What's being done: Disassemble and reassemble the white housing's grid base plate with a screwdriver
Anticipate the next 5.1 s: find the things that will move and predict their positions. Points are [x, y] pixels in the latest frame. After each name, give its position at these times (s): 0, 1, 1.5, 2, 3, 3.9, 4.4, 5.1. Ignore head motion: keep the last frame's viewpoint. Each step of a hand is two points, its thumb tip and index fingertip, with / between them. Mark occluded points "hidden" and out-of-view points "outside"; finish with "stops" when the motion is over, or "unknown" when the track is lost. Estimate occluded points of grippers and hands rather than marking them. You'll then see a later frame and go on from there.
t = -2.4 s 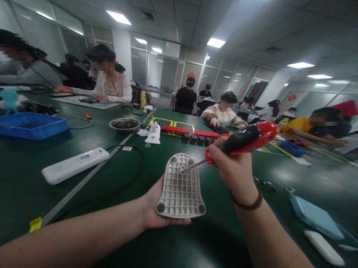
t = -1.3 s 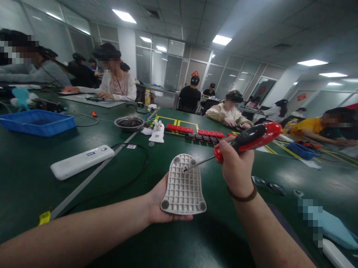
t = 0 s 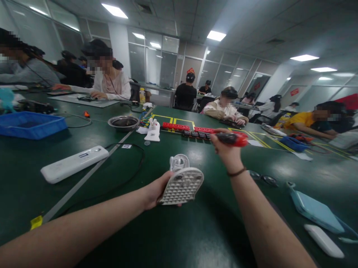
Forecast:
red and black screwdriver: [228, 138] [183, 168] [183, 161] stops
white housing with grid base: [181, 184] [202, 236] [182, 220] [169, 215] [176, 195] [193, 188] [212, 198] [156, 223]
small white forked hinge piece: [172, 161] [180, 192] [178, 190] [177, 184] [210, 177] stops
left hand: [178, 171]/[189, 179] [178, 222]/[192, 195] [169, 211]/[173, 176] [166, 208]/[174, 176] [167, 179]/[162, 150] [169, 177]/[174, 169] [141, 171]/[140, 172] [146, 233]/[151, 188]
right hand: [213, 136]/[213, 132] [188, 164]/[182, 157] [188, 147]/[178, 153] [169, 161]/[175, 181] unknown

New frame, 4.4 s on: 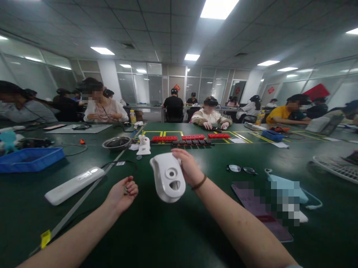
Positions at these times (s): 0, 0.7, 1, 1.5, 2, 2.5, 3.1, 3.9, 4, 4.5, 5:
white housing with grid base: [168, 177] [141, 209] [144, 201] [144, 201] [145, 202] [146, 202] [146, 203] [144, 200] stops
small white forked hinge piece: [194, 176] [194, 176] [188, 168] [156, 175] [149, 186] [156, 195] [153, 192] [145, 185] [145, 186] [146, 193] [147, 188]
round metal washer: [125, 191] hidden hidden hidden hidden hidden hidden [108, 196] [106, 203] [116, 207] [134, 213]
left hand: [133, 180]/[131, 180] [138, 228]/[142, 193] [145, 214]/[151, 190] [142, 211]/[149, 189] [145, 209]/[150, 189] [145, 208]/[149, 196] [144, 208]/[148, 196] [108, 171]/[132, 180] [108, 171]/[131, 181] unknown
right hand: [172, 155]/[172, 152] [183, 161]/[184, 157] [178, 165]/[183, 165] [148, 177]/[150, 168] [143, 185]/[142, 183] [145, 174]/[138, 178] [141, 180]/[146, 190] [143, 183]/[138, 183] [134, 197]/[129, 193] outside/[106, 262] [128, 218]/[131, 215]

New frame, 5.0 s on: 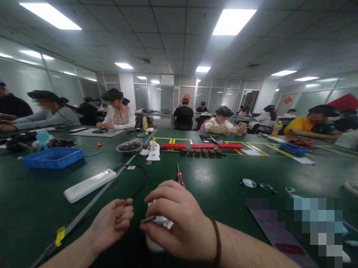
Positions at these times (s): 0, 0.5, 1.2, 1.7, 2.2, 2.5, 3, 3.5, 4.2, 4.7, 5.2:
red and black screwdriver: [180, 176] [180, 176] [180, 176] [180, 176] [180, 176] [180, 176] [177, 168] [204, 142] hidden hidden hidden
white housing with grid base: [157, 227] [158, 214] [154, 185] [155, 194] [162, 211] stops
small white forked hinge piece: [160, 195] [160, 192] [155, 164] [151, 167] hidden hidden hidden hidden hidden hidden hidden
round metal washer: [148, 220] [176, 172] [160, 184] [161, 185] hidden hidden hidden hidden hidden hidden hidden
right hand: [143, 225]/[146, 221] [171, 175]/[173, 177] [164, 185]/[163, 185] [162, 187]/[161, 183] [165, 199]/[166, 187] [176, 175]/[181, 174] [179, 181]/[176, 168] [209, 146]/[204, 139] unknown

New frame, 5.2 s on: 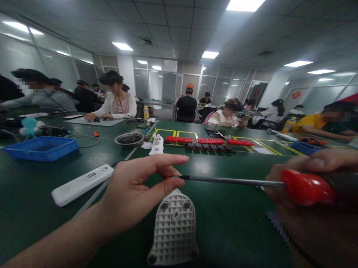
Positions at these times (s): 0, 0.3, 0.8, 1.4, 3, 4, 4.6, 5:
red and black screwdriver: hidden [283, 179] hidden [257, 153] hidden hidden hidden hidden
white housing with grid base: [174, 229] [174, 229] [174, 229] [174, 229] [184, 199] [174, 208] [187, 216] [197, 222]
small metal screw: [178, 176] [165, 171] [158, 190] [171, 180] [232, 156] hidden hidden hidden
left hand: [177, 182]/[184, 157] [167, 177]/[178, 150] [159, 193]/[181, 154] [175, 185]/[189, 153] [187, 195]/[201, 204] [143, 186]/[196, 192] unknown

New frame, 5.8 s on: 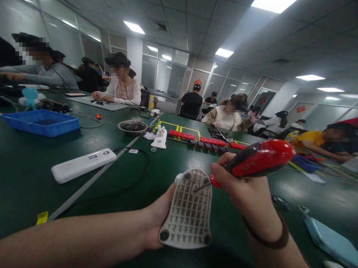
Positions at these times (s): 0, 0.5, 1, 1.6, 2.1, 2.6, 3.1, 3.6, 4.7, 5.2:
red and black screwdriver: [235, 168] [275, 169] [219, 157] [186, 172] [196, 177] stops
white housing with grid base: [187, 210] [189, 206] [190, 196] [192, 234] [187, 235] [186, 234] [187, 232] [187, 193] [189, 170] [168, 220]
small white forked hinge piece: [178, 179] [183, 174] [187, 169] [195, 199] [207, 211] [222, 205] hidden hidden hidden [213, 190]
left hand: [184, 177]/[206, 205] [183, 178]/[205, 205] [187, 192]/[193, 190] [182, 232]/[199, 203] [176, 233]/[191, 222] [175, 233]/[197, 211] [173, 225]/[197, 195] [181, 183]/[184, 152] [170, 182]/[177, 182] [156, 162]/[158, 158]
right hand: [212, 164]/[218, 178] [253, 157]/[245, 169] [210, 156]/[212, 151] [191, 177]/[184, 171] [181, 180]/[177, 200] [202, 172]/[194, 191] [198, 170]/[201, 176] [190, 157]/[183, 164] [197, 158]/[200, 151] [167, 187]/[167, 183]

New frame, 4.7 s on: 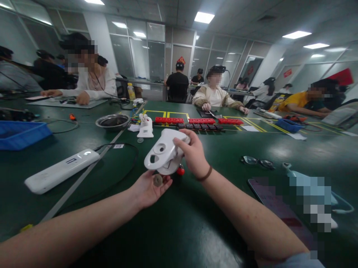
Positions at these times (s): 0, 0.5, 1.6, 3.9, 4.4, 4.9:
white housing with grid base: [167, 153] [153, 204] [162, 197] outside stops
round metal washer: [158, 179] hidden hidden hidden hidden [134, 248]
left hand: [158, 168]/[164, 167] [141, 152]/[141, 148] [148, 152]/[153, 159] unknown
right hand: [176, 139]/[180, 132] [152, 173]/[152, 169] [145, 239]/[145, 220] [158, 190]/[149, 176] [146, 213]/[137, 195] outside/[133, 253]

